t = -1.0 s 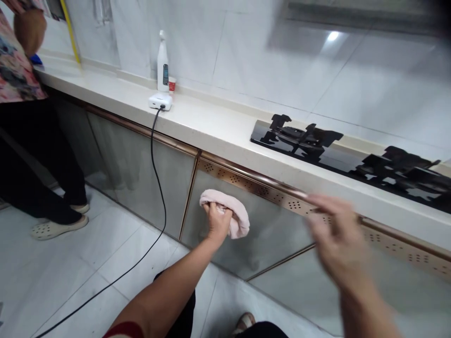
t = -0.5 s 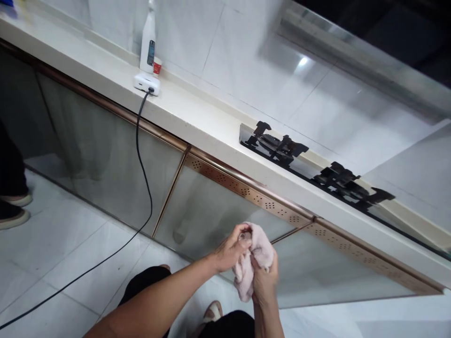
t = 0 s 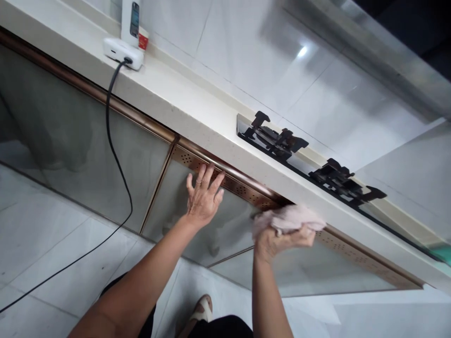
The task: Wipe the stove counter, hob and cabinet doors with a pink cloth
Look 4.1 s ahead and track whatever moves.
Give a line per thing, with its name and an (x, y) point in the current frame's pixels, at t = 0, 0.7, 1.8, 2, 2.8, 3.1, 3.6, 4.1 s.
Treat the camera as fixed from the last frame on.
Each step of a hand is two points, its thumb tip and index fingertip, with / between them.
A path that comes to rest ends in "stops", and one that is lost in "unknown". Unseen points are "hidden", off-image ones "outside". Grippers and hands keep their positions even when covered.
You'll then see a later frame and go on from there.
pink cloth: (289, 220) (302, 232) (309, 232) (270, 224) (293, 225) (236, 233) (238, 243) (220, 208)
left hand: (222, 192)/(225, 175) (224, 192)/(224, 174) (225, 193)/(225, 175) (225, 194)/(224, 175) (226, 198)/(221, 179) (226, 200)/(221, 179) (223, 202)/(225, 185) (219, 197)/(218, 179)
right hand: (274, 221)/(303, 215) (295, 238)/(308, 226) (310, 234)/(329, 226) (258, 230)/(271, 221) (284, 227)/(310, 223) (233, 243)/(242, 232) (249, 248)/(257, 241) (210, 214)/(208, 203)

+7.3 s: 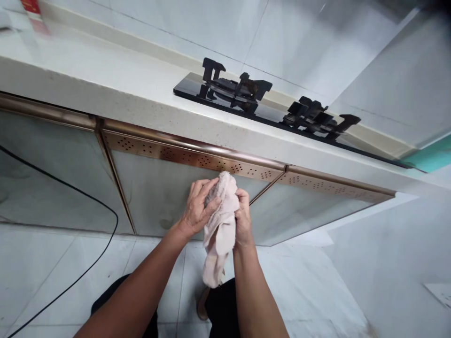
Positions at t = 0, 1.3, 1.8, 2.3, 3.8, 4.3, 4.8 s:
pink cloth: (221, 221) (231, 211) (280, 180) (223, 188) (199, 210) (272, 192) (208, 235)
left hand: (220, 199)/(218, 179) (222, 225)/(236, 218) (197, 195)/(202, 188) (189, 192)/(187, 180) (186, 185)/(175, 165) stops
right hand: (232, 208)/(238, 196) (244, 217)/(235, 197) (270, 189)/(293, 181) (215, 199)/(224, 191) (190, 219)/(183, 215) (256, 200)/(277, 192) (208, 231)/(214, 231)

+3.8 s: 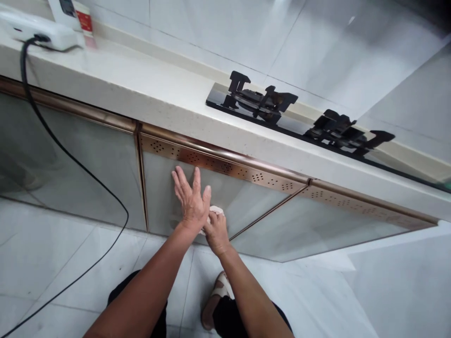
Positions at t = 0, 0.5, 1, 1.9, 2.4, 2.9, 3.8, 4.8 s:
pink cloth: (214, 214) (292, 204) (219, 240) (220, 168) (212, 211) (238, 204) (296, 190) (290, 204)
left hand: (206, 188)/(198, 168) (209, 189)/(199, 168) (209, 190)/(199, 168) (175, 178)/(170, 162) (182, 178)/(173, 162) (185, 177)/(177, 161) (230, 190)/(222, 167) (236, 198)/(229, 177)
right hand: (204, 222)/(198, 217) (274, 210)/(298, 204) (219, 237)/(225, 237) (203, 181)/(208, 169) (192, 222)/(185, 221) unknown

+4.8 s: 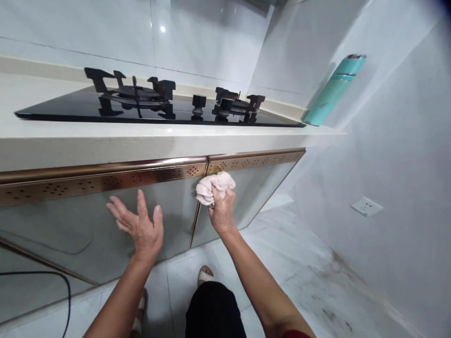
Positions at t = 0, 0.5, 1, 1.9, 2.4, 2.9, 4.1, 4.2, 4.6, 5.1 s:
pink cloth: (214, 187) (297, 161) (256, 190) (287, 178) (224, 224) (268, 194) (213, 225) (203, 230) (211, 196) (204, 209)
left hand: (158, 209)/(140, 191) (171, 208)/(155, 190) (171, 206)/(156, 188) (169, 210)/(157, 190) (171, 210)/(156, 191) (170, 210)/(158, 192) (171, 213)/(163, 194) stops
right hand: (212, 203)/(207, 189) (285, 170)/(306, 158) (243, 198)/(255, 186) (277, 182)/(293, 177) (217, 219)/(223, 217) (263, 191)/(271, 188) unknown

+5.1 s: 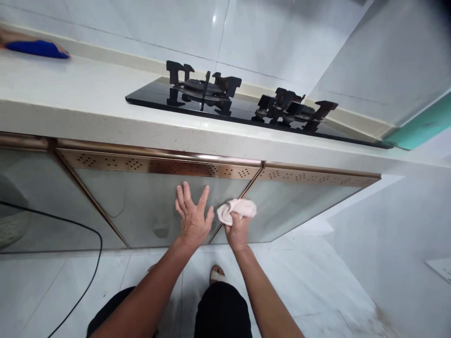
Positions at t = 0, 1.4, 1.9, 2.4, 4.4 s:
pink cloth: (236, 209) (191, 181) (324, 193) (208, 201) (239, 184)
left hand: (207, 208)/(207, 188) (181, 201)/(169, 185) (181, 201)/(171, 185) (179, 202)/(172, 187) (239, 201)/(251, 192)
right hand: (225, 222)/(225, 213) (197, 181)/(192, 171) (316, 187)/(329, 183) (202, 213)/(210, 197) (216, 210)/(216, 208)

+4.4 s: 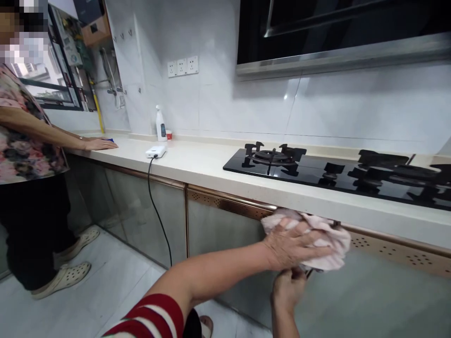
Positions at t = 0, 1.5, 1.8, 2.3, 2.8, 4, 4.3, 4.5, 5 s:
pink cloth: (311, 238) (208, 203) (227, 241) (229, 214) (226, 275) (264, 254) (257, 294) (298, 319) (218, 175)
left hand: (312, 257)/(330, 253) (217, 213)/(211, 200) (231, 250)/(233, 244) (229, 223)/(229, 214) (234, 279)/(238, 278) (265, 270)/(268, 251) (257, 295)/(258, 263) (226, 217)/(229, 200) (201, 177)/(206, 174)
right hand: (285, 264)/(286, 264) (282, 263)/(280, 260) (280, 263)/(277, 259) (283, 260)/(279, 256) (290, 264)/(286, 259) (276, 262)/(268, 252) (273, 294)/(258, 286) (321, 317)/(304, 303) (209, 186)/(209, 165)

